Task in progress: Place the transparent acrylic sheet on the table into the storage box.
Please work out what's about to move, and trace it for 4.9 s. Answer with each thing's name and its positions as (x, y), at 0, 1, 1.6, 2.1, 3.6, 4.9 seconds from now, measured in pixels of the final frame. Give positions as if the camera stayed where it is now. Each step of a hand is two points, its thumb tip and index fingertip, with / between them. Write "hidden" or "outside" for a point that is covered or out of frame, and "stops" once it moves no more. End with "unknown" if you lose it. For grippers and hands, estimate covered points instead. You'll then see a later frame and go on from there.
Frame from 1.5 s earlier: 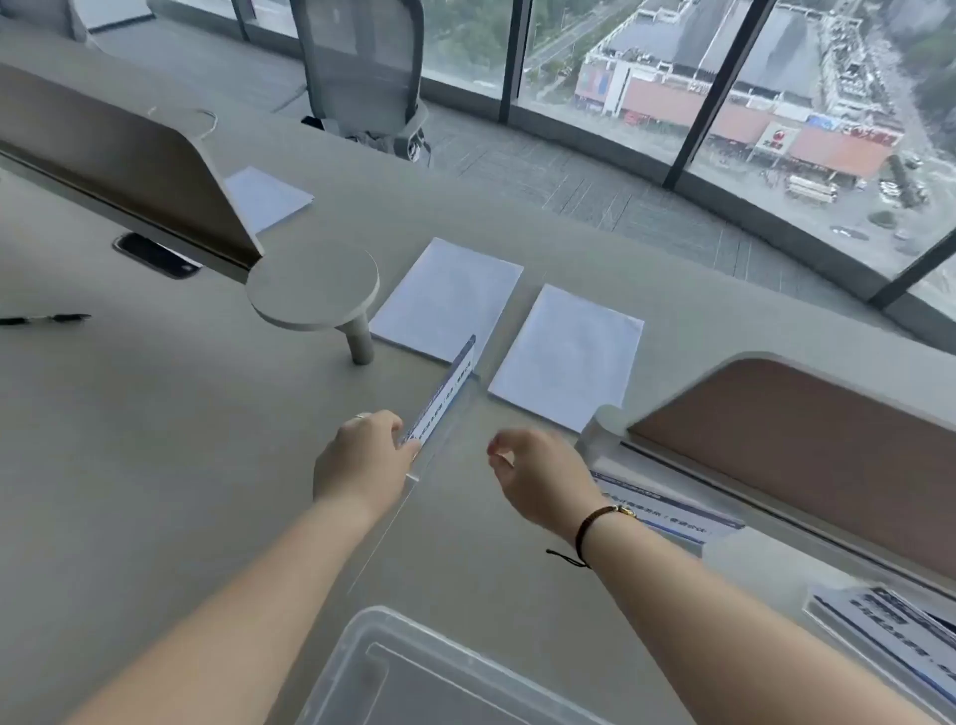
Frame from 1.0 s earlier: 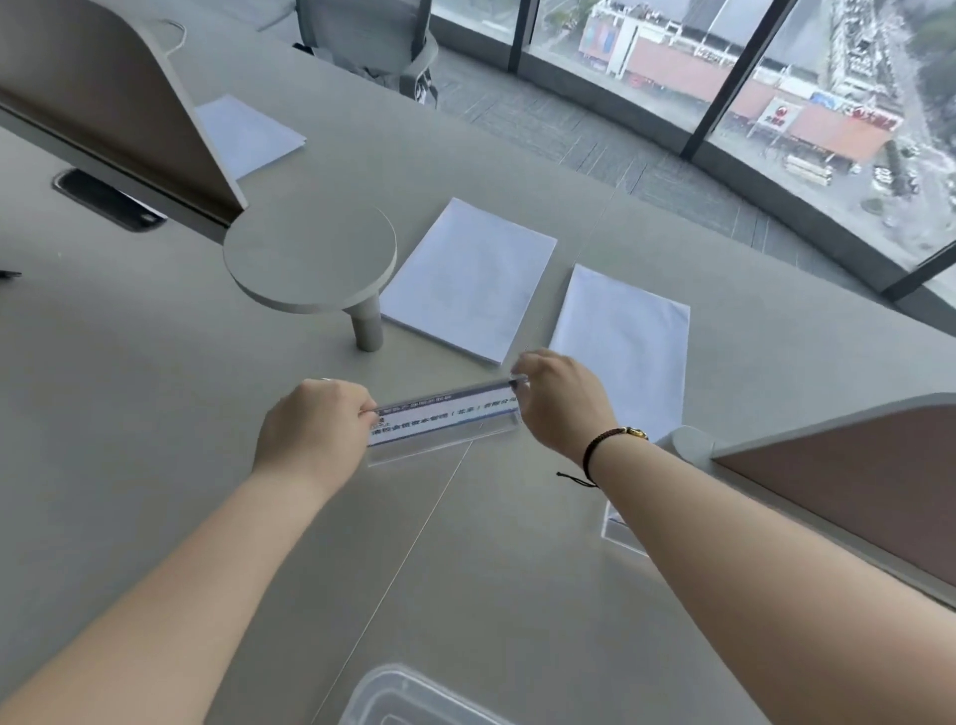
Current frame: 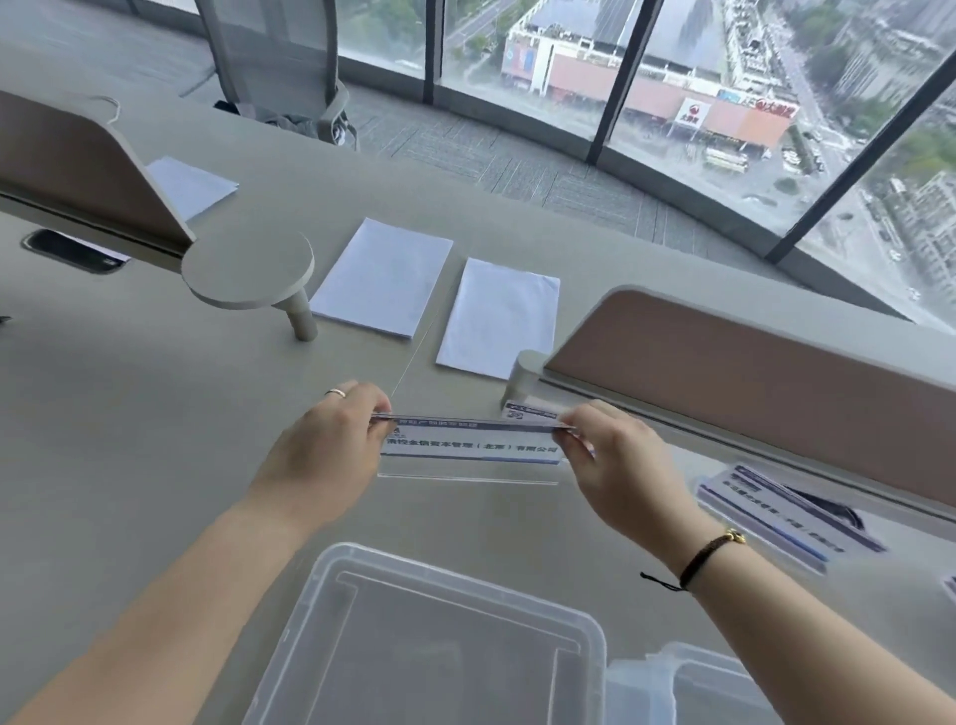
acrylic sign holder with printed card: (469, 447) outside outside outside hidden hidden
acrylic sign holder with printed card: (532, 410) (532, 410) (532, 410) (532, 410) (532, 410) (568, 471)
left hand: (382, 419)/(382, 420) outside outside outside (587, 517)/(580, 526) (505, 443)/(507, 448)
right hand: (558, 432)/(557, 434) outside outside outside/(661, 719) (769, 563)/(753, 556) (652, 471)/(648, 477)

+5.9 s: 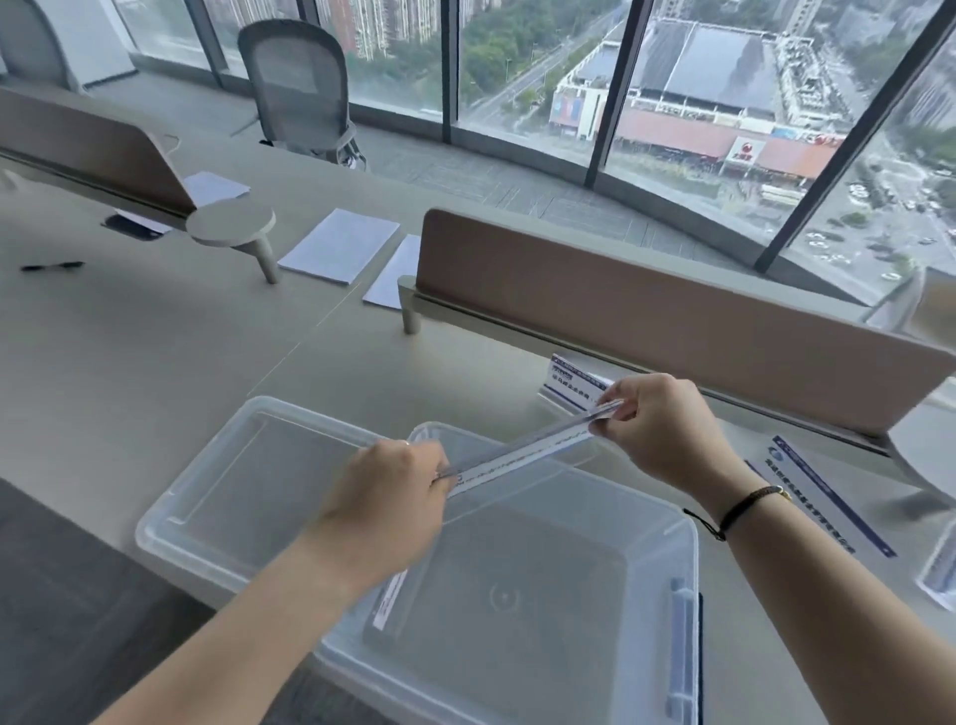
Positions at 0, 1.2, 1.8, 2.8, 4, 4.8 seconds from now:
acrylic sign holder with printed card: (523, 454) (445, 558) (438, 556) stops
acrylic sign holder with printed card: (575, 386) (575, 386) (575, 386) (575, 386) (584, 402) (603, 400)
left hand: (451, 475)/(433, 485) (420, 625)/(400, 642) (413, 620)/(396, 631) (522, 450)/(517, 455) (535, 368)/(539, 367) (531, 399)/(529, 404)
right hand: (593, 424)/(598, 414) (493, 494)/(468, 500) (487, 492)/(457, 496) (580, 449)/(576, 441) (638, 411)/(641, 417) (682, 367)/(681, 361)

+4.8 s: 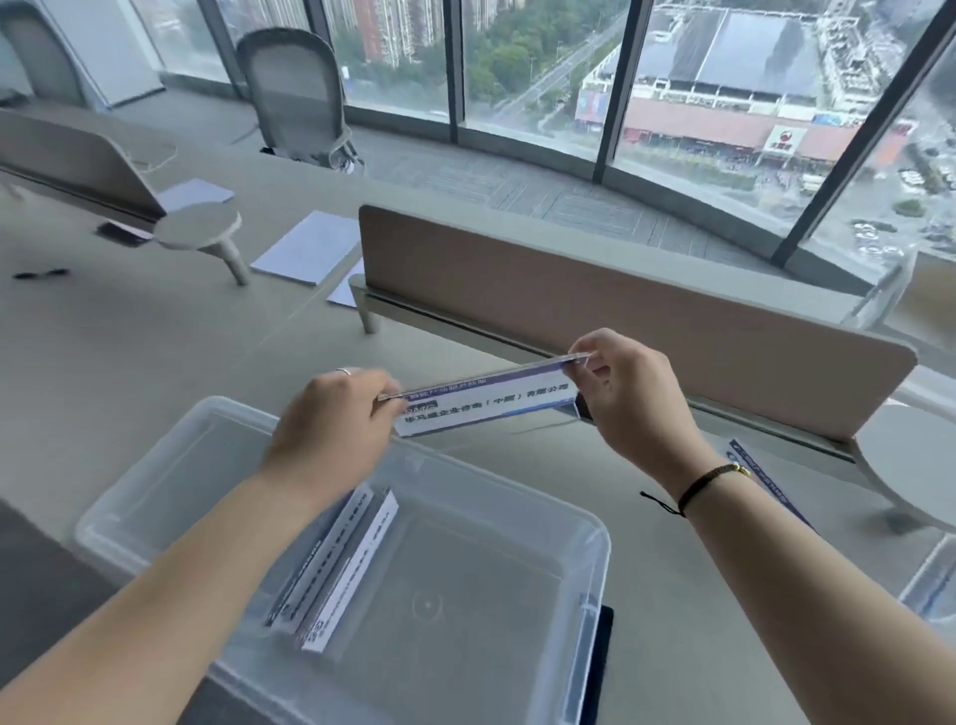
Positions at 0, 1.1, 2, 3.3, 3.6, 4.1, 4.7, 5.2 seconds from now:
acrylic sign holder with printed card: (487, 399) (411, 592) (382, 574) stops
left hand: (399, 397)/(399, 403) (339, 680)/(345, 685) (316, 656)/(319, 658) (682, 653)/(693, 642) outside outside outside outside
right hand: (569, 363)/(572, 357) (446, 523)/(435, 525) (421, 511)/(402, 509) (790, 668)/(781, 648) outside outside outside outside

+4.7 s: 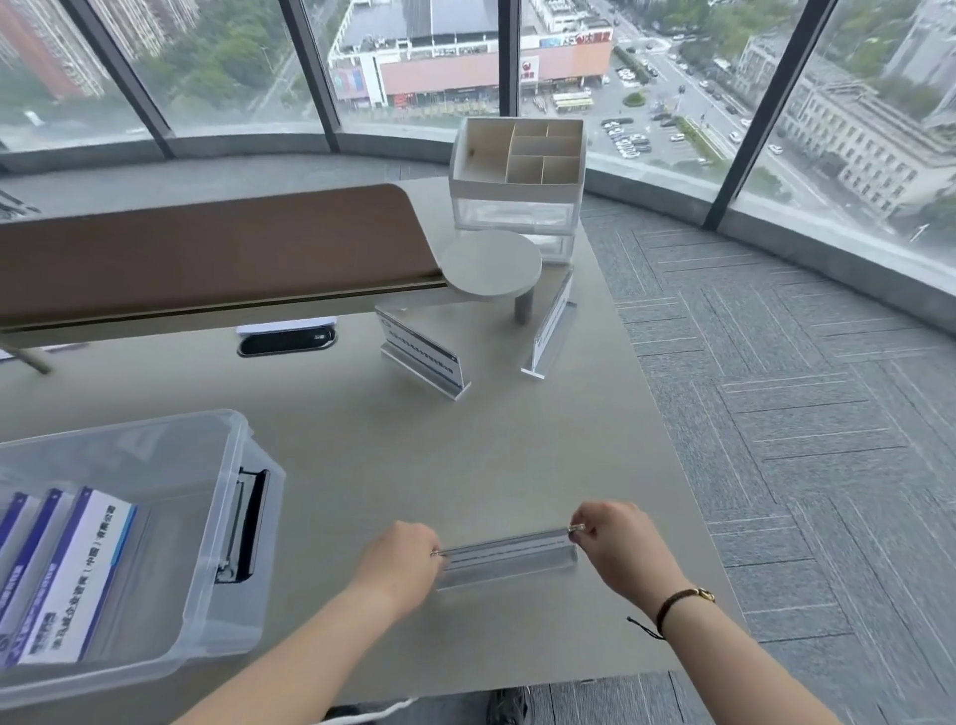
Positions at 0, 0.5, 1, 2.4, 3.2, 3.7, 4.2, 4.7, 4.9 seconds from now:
acrylic sign holder with printed card: (506, 556) (435, 485) (209, 485) (159, 558) (141, 541) (129, 530) stops
acrylic sign holder with printed card: (423, 354) (423, 354) (423, 354) (423, 354) (423, 354) (408, 347) (426, 361) (440, 372) (435, 371)
left hand: (443, 555)/(428, 568) (337, 494)/(323, 524) (32, 544)/(11, 581) (50, 632)/(23, 640) (66, 495)/(51, 516) (279, 348)/(284, 350) (367, 325)/(374, 309) (370, 355)/(369, 359) (367, 356)/(365, 360)
right hand: (575, 531)/(574, 529) (481, 446)/(488, 439) (179, 406)/(190, 391) (127, 492)/(110, 493) (132, 458)/(120, 459) (384, 349)/(388, 342) (461, 354)/(459, 360) (478, 331)/(471, 335) (473, 330)/(469, 333)

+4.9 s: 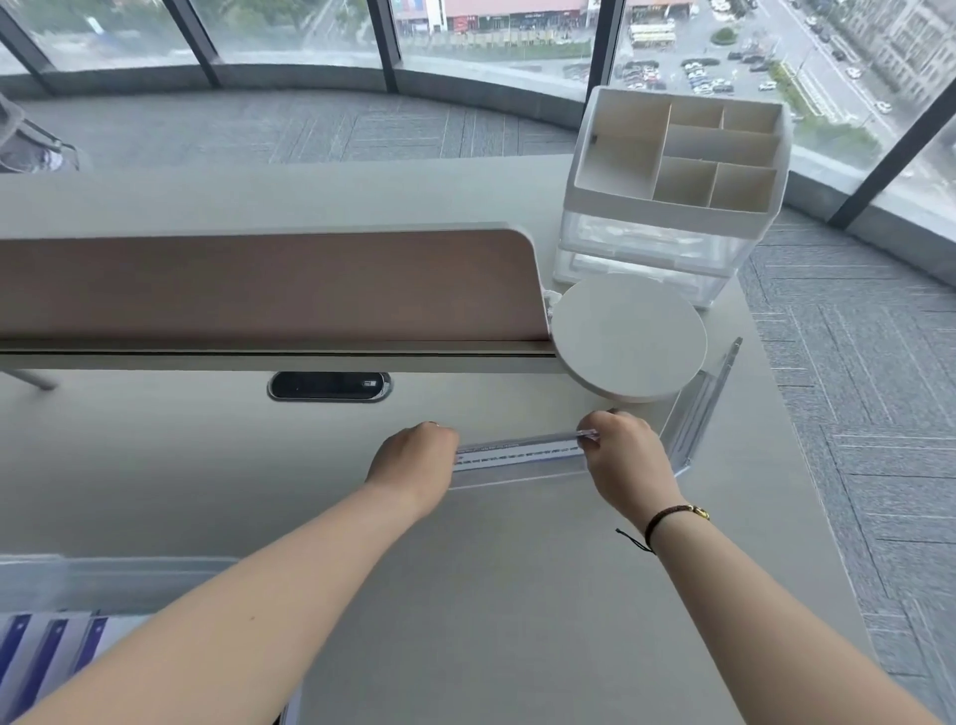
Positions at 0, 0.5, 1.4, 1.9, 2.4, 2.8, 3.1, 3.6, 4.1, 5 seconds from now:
acrylic sign holder with printed card: (518, 457) (462, 468) outside (185, 711) (164, 713) (146, 718) (136, 715) (128, 698) stops
acrylic sign holder with printed card: (701, 408) (701, 408) (701, 408) (701, 408) (701, 408) (701, 408) (701, 408) (701, 408) (701, 408) (668, 408)
left hand: (437, 456)/(435, 468) (351, 496)/(342, 513) outside outside outside outside outside outside outside/(300, 717) (721, 486)/(701, 484)
right hand: (590, 435)/(582, 435) (526, 436)/(522, 425) (61, 678)/(46, 680) (171, 646)/(162, 645) (156, 646)/(139, 642) (147, 644)/(126, 642) (143, 665)/(116, 634) (153, 688)/(148, 664) (407, 710)/(404, 692) (837, 536)/(821, 519)

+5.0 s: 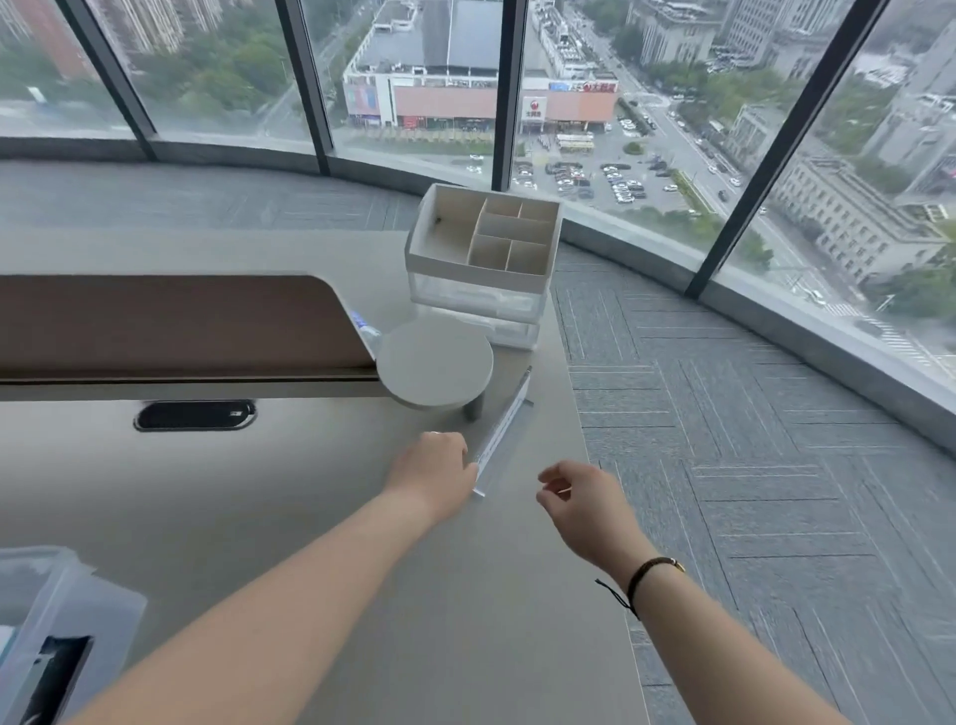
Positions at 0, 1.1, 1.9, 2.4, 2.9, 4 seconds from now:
acrylic sign holder with printed card: (502, 431) (485, 476) (442, 541) (292, 612) (14, 685) (78, 687)
left hand: (468, 461)/(460, 463) (410, 450)/(417, 458) (338, 552)/(345, 564) (71, 715)/outside outside outside
right hand: (543, 492)/(539, 483) (537, 446)/(537, 448) (512, 523)/(508, 525) (353, 588)/(358, 596) outside (38, 607)/(37, 619)

